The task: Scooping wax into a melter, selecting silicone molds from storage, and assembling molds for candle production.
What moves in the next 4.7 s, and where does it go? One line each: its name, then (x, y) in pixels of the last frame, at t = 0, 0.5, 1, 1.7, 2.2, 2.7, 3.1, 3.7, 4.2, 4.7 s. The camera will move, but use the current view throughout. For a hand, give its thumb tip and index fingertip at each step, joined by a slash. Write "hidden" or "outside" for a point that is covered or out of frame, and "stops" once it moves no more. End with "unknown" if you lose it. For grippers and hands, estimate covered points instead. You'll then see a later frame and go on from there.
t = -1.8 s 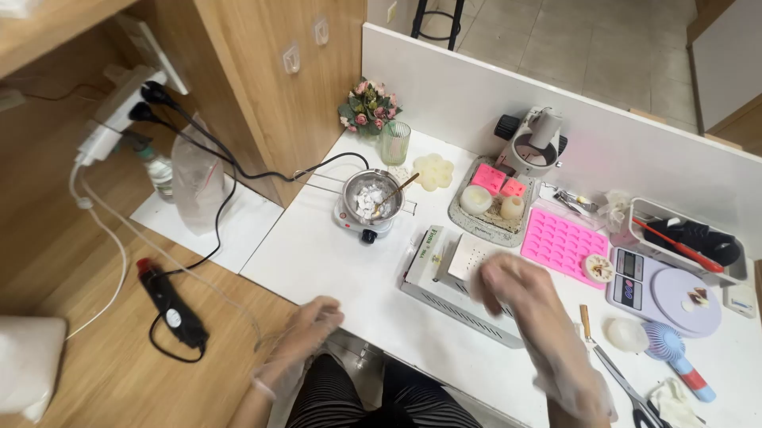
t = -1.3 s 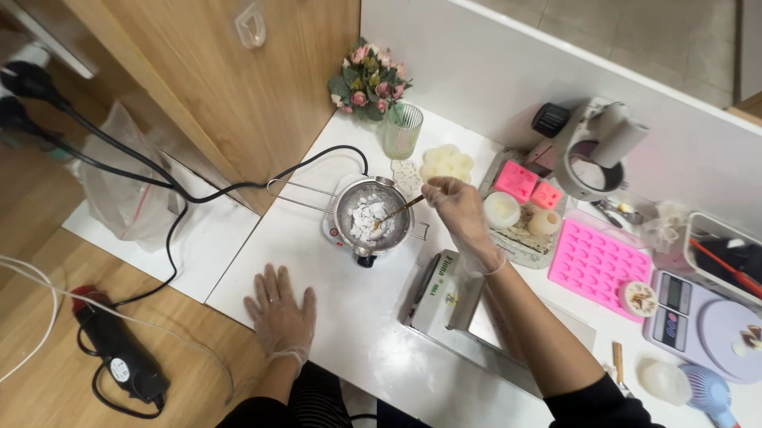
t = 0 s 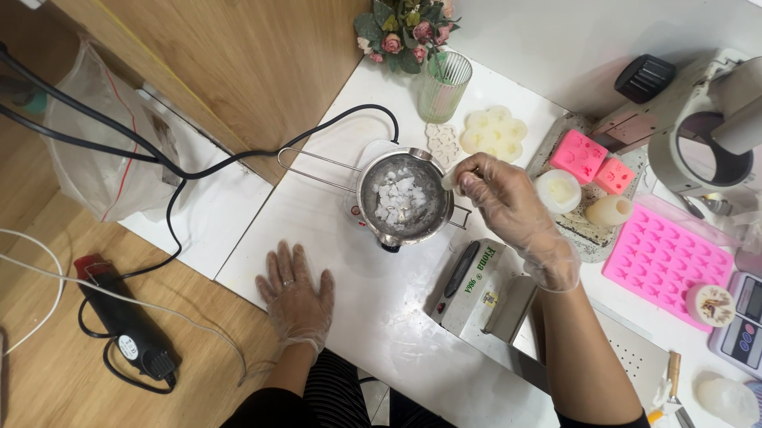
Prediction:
small gold metal spoon: (438, 194) (438, 165) (442, 192) (433, 185) (441, 180) (437, 171) (428, 171) stops
right hand: (464, 180)/(453, 185) (474, 161)/(461, 162) (470, 174)/(457, 179) (464, 167)/(453, 172) (471, 163)/(460, 166) (468, 161)/(458, 162) (454, 168)/(443, 169) (455, 174)/(443, 176) (451, 175)/(444, 174) (449, 173)/(441, 174)

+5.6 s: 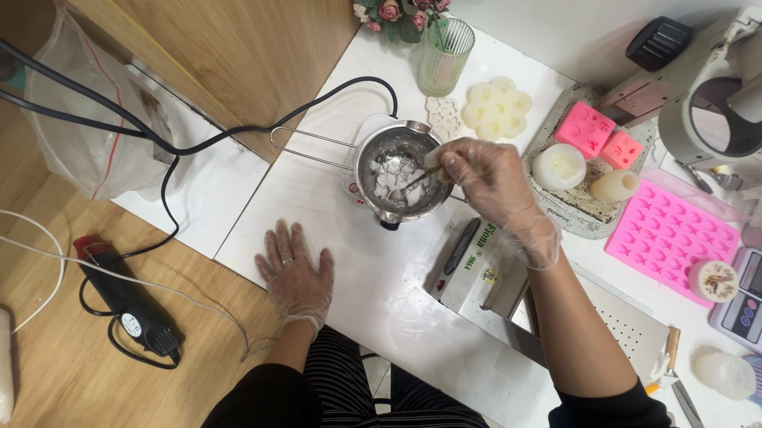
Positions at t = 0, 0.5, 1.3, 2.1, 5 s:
small gold metal spoon: (421, 177) (418, 173) (432, 170) (442, 152) (422, 398)
left hand: (327, 252)/(297, 225) (327, 253)/(296, 226) (327, 252)/(296, 226) (326, 251)/(295, 224) outside/(300, 425)
right hand: (444, 155)/(432, 162) (436, 155)/(427, 156) (459, 145)/(449, 153) (469, 135)/(459, 136) unknown

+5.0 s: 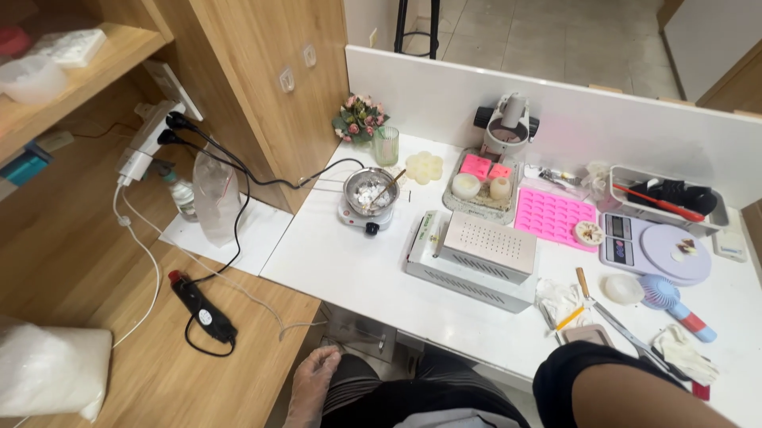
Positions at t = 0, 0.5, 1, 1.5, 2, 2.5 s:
left hand: (336, 358)/(339, 354) (347, 358)/(351, 352) (349, 359)/(350, 357) (350, 364)/(353, 361) (351, 367)/(353, 364) (355, 369)/(357, 366)

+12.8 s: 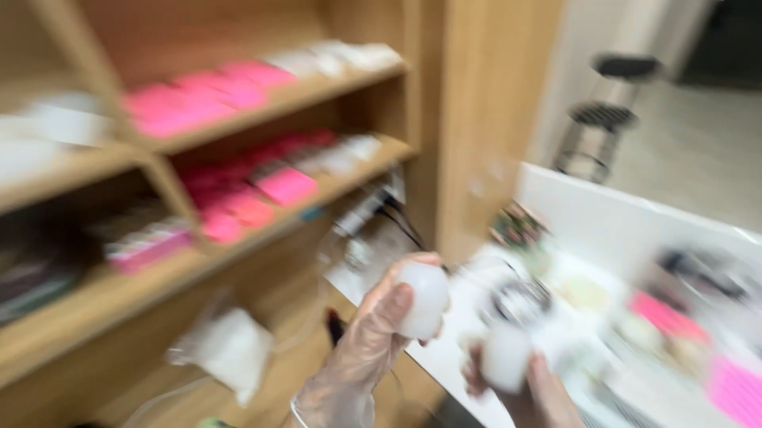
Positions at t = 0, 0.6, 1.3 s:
larger translucent white silicone mold: (420, 300) (500, 343) (497, 352)
smaller translucent white silicone mold: (506, 355) (556, 351) (544, 358)
left hand: (410, 287)/(434, 258) (496, 339)/(502, 301) (495, 350)/(502, 315)
right hand: (548, 351)/(490, 340) (597, 356)/(527, 358) (552, 369)/(520, 362)

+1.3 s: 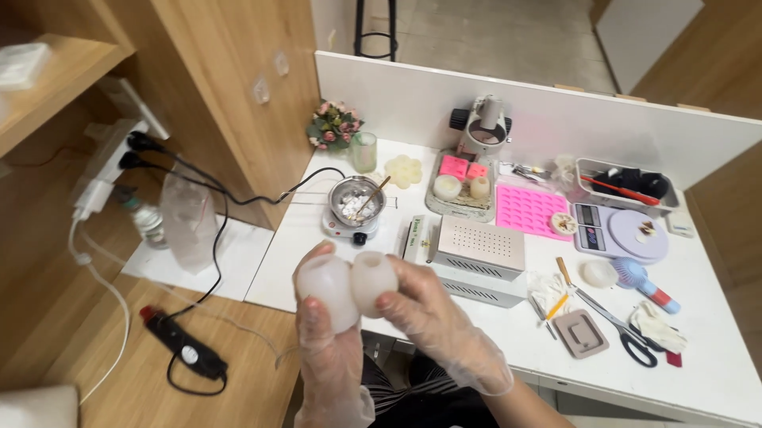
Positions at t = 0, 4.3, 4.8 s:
larger translucent white silicone mold: (329, 292) outside outside
smaller translucent white silicone mold: (373, 283) outside outside
left hand: (321, 300)/(327, 244) outside unknown

